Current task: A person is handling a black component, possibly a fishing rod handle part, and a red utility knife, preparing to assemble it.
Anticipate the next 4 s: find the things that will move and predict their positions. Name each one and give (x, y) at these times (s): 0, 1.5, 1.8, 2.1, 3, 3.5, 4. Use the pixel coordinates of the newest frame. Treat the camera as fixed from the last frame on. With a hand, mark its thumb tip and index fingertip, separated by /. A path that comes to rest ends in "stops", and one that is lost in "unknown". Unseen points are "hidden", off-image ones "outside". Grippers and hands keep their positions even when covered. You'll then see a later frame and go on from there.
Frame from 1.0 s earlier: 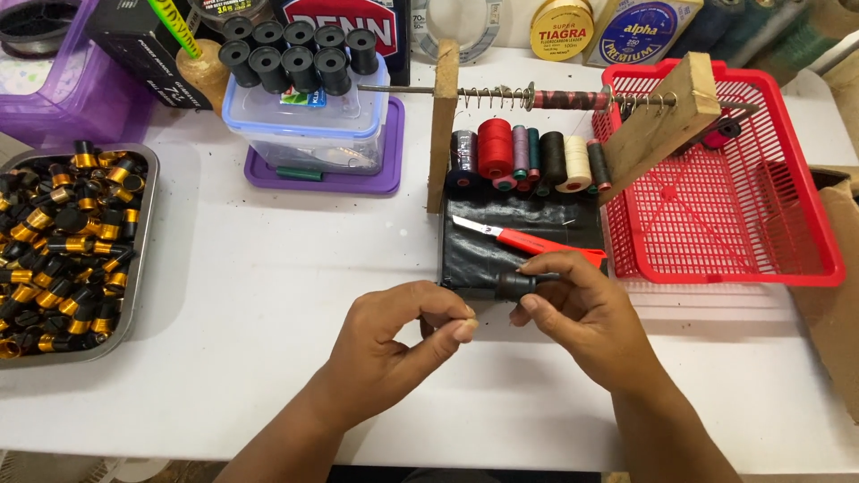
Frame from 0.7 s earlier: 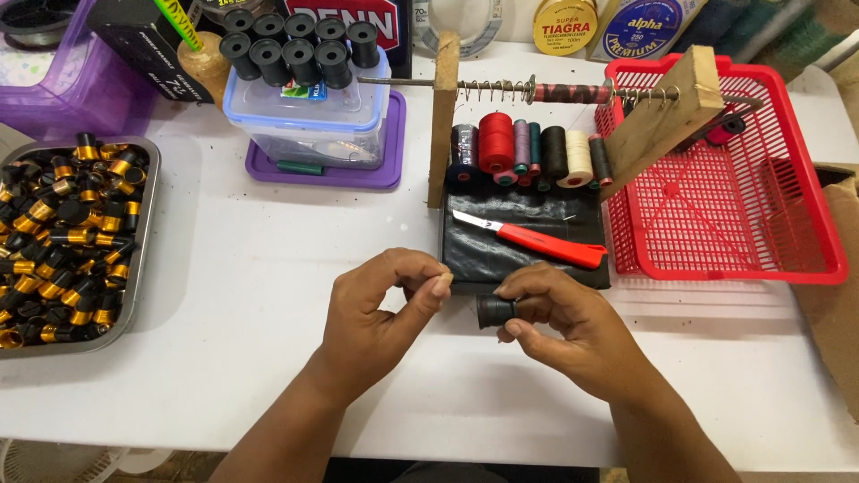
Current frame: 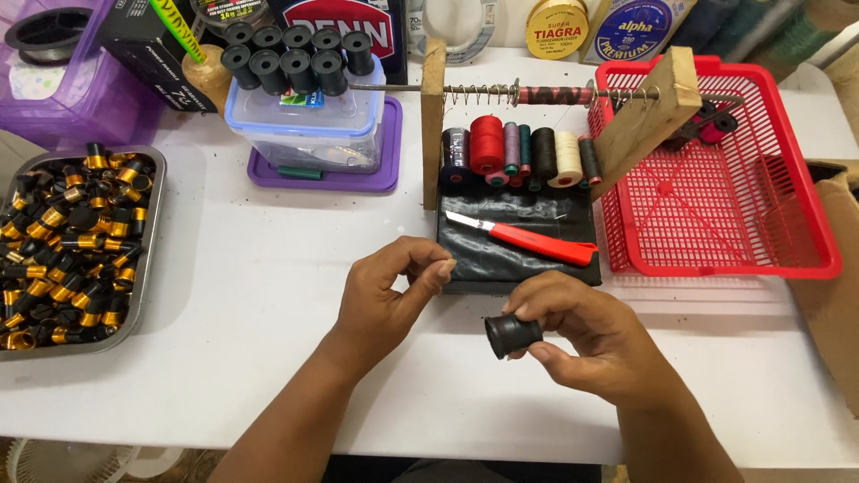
black cylindrical rod butt cap: (513, 334) (553, 249) (521, 269) (491, 301) (511, 310) (522, 295) (520, 273)
left hand: (447, 268)/(448, 268) (493, 329)/(492, 333) (480, 318)/(479, 324) (463, 298)/(466, 297) (475, 293)/(476, 294) (484, 309)/(499, 281) (487, 306)/(497, 295)
right hand: (530, 352)/(522, 319) (566, 262)/(571, 240) (529, 289)/(530, 262) (504, 320)/(498, 287) (524, 332)/(520, 301) (543, 306)/(536, 281) (538, 280)/(536, 262)

